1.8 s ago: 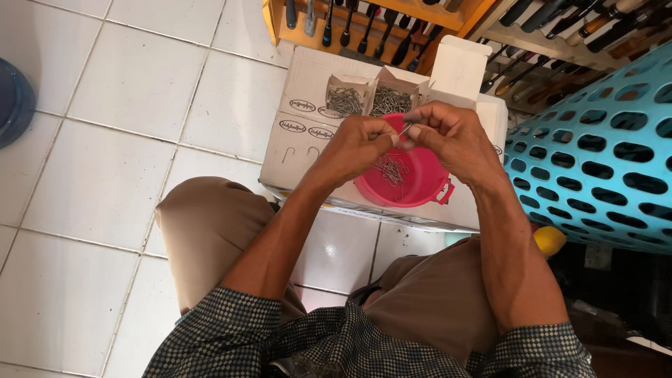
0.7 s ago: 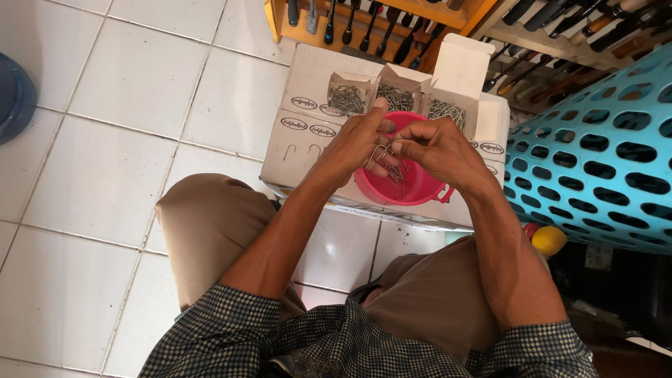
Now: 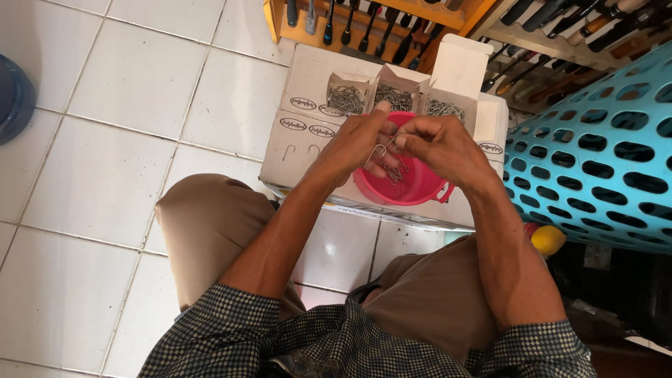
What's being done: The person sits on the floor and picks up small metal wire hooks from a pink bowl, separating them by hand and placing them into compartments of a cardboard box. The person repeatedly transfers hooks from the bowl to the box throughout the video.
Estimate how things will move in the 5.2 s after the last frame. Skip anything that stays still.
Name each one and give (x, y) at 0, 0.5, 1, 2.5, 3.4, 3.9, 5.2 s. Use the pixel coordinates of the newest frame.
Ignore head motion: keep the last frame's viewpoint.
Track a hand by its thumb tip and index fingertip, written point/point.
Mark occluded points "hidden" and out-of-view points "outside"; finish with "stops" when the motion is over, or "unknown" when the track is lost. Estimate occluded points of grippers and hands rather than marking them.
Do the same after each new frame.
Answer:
small bunch of metal hooks: hidden hidden hidden (405, 135) (380, 128) (379, 125) hidden
left hand: (387, 101)/(401, 134) (364, 113)/(367, 115) (335, 106)/(337, 109) (401, 135)/(403, 139) (375, 123)/(382, 105) (375, 125)/(380, 103) (336, 92)/(340, 91)
right hand: (395, 141)/(393, 141) (407, 131)/(399, 125) (390, 163)/(391, 165) (413, 141)/(407, 135) (385, 137)/(381, 130) (382, 135)/(380, 128) (383, 172)/(385, 169)

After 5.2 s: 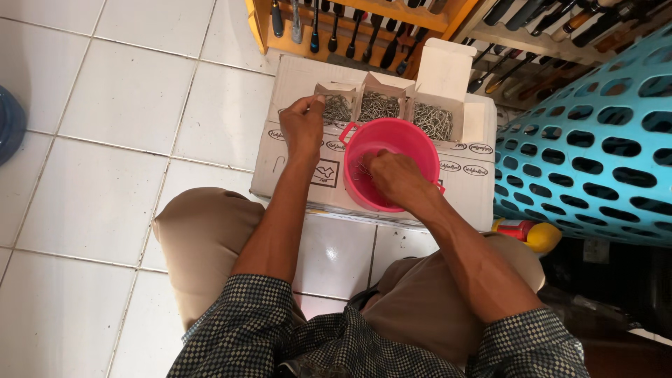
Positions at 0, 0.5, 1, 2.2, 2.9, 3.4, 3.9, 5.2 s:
small bunch of metal hooks: hidden hidden (396, 152) (393, 138) (389, 146) (381, 162) (384, 162) hidden
left hand: (322, 100)/(326, 99) (331, 107)/(332, 98) (361, 123)/(368, 114) (382, 137)/(384, 139) (380, 110)/(392, 134) (381, 107)/(399, 136) (382, 106)/(404, 138) (325, 108)/(333, 110)
right hand: (374, 177)/(376, 173) (390, 172)/(386, 164) (408, 152)/(393, 152) (401, 155)/(391, 139) (408, 138)/(403, 139) (389, 157)/(384, 163) (396, 157)/(392, 161) (382, 178)/(382, 166)

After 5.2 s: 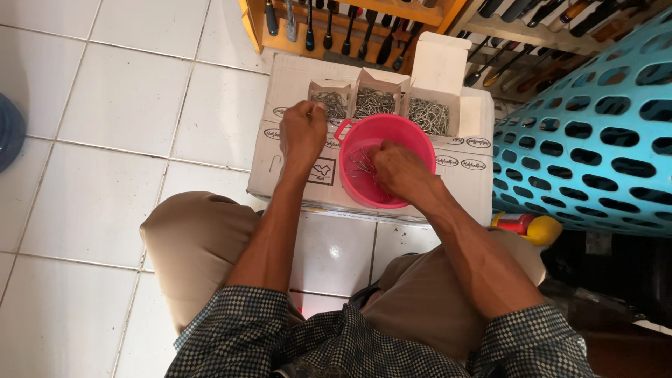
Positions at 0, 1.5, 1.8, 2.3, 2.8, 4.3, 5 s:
small bunch of metal hooks: hidden (362, 156) (375, 138) (373, 139) (358, 135) hidden hidden
left hand: (318, 106)/(326, 108) (332, 115)/(337, 127) (365, 129)/(369, 131) (371, 141)/(370, 146) (344, 91)/(369, 111) (312, 109)/(315, 115) (318, 131)/(322, 134)
right hand: (378, 175)/(378, 163) (366, 156)/(363, 159) (375, 141)/(371, 145) (379, 137)/(376, 138) (364, 124)/(365, 129) (384, 170)/(383, 158) (376, 179)/(379, 163)

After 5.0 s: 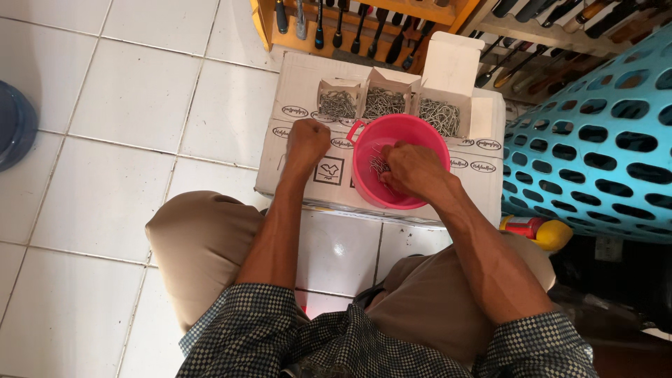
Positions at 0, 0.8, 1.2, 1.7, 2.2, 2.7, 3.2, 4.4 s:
pink plastic bowl with handles: (401, 162) (401, 162) (401, 162) (401, 162) (401, 162) (401, 162) (378, 178) (411, 163)
small cardboard box of hooks: (338, 101) (338, 101) (338, 101) (339, 101) (339, 102) (310, 112) (303, 121) (310, 121)
left hand: (326, 130)/(331, 134) (315, 113)/(319, 108) (332, 126)/(314, 98) (336, 116)/(317, 98) (322, 110)/(316, 114) (290, 120)/(291, 129) (285, 129)/(286, 130) (292, 131)/(293, 134)
right hand: (384, 180)/(387, 164) (382, 174)/(386, 163) (382, 175)/(388, 164) (383, 176)/(390, 166) (384, 176)/(389, 165) (377, 170)/(381, 168) (311, 210)/(306, 207) (339, 229)/(327, 215)

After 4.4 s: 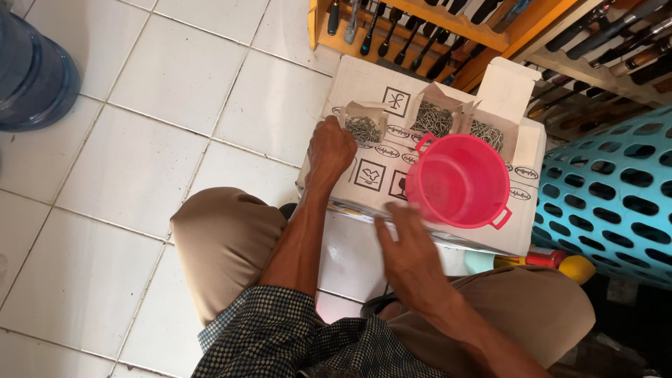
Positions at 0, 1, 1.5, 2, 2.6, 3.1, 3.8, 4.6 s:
pink plastic bowl with handles: (459, 181) (459, 181) (459, 181) (459, 181) (459, 181) (462, 179) (535, 195) (440, 176)
small cardboard box of hooks: (364, 125) (363, 127) (360, 129) (365, 121) (372, 121) (377, 113) (385, 108) (389, 110)
left hand: (341, 132)/(340, 135) (342, 134)/(343, 139) (342, 134)/(343, 138) (339, 128)/(341, 131) (350, 129)/(348, 125) (356, 119)/(354, 120) (363, 112)/(362, 114) (373, 117)/(366, 116)
right hand: (387, 234)/(376, 219) (365, 144)/(364, 146) (367, 134)/(366, 135) (367, 161)/(364, 133) (368, 164)/(368, 130) (393, 192)/(409, 170) (496, 232)/(505, 245) (410, 220)/(417, 205)

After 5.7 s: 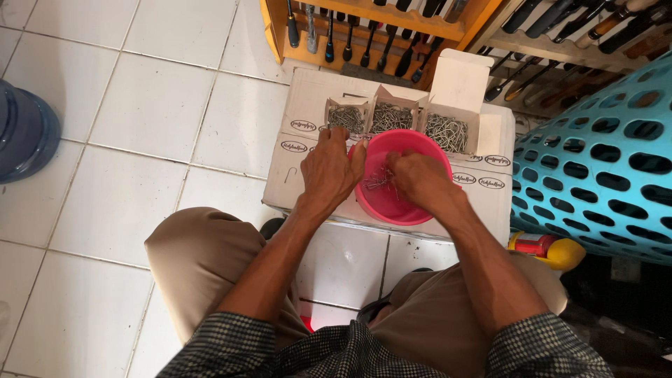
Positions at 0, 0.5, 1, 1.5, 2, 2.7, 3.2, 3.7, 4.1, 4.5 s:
small bunch of metal hooks: hidden hidden (399, 163) (401, 165) (404, 155) (405, 164) (396, 159) (385, 171) (392, 164) hidden
left hand: (363, 144)/(347, 140) (361, 167)/(348, 153) (350, 153)/(368, 140) (393, 163)/(394, 151) (389, 157)/(393, 156) (394, 166)/(399, 160) (379, 155)/(394, 151) (385, 155)/(399, 155) (388, 162)/(401, 160) (362, 143)/(364, 145)
right hand: (396, 181)/(396, 169) (390, 176)/(393, 178) (410, 164)/(405, 166) (416, 159)/(403, 159) (411, 161)/(402, 160) (413, 167)/(401, 161) (421, 148)/(412, 147) (398, 166)/(389, 158) (399, 162)/(392, 156) (414, 146)/(405, 136)

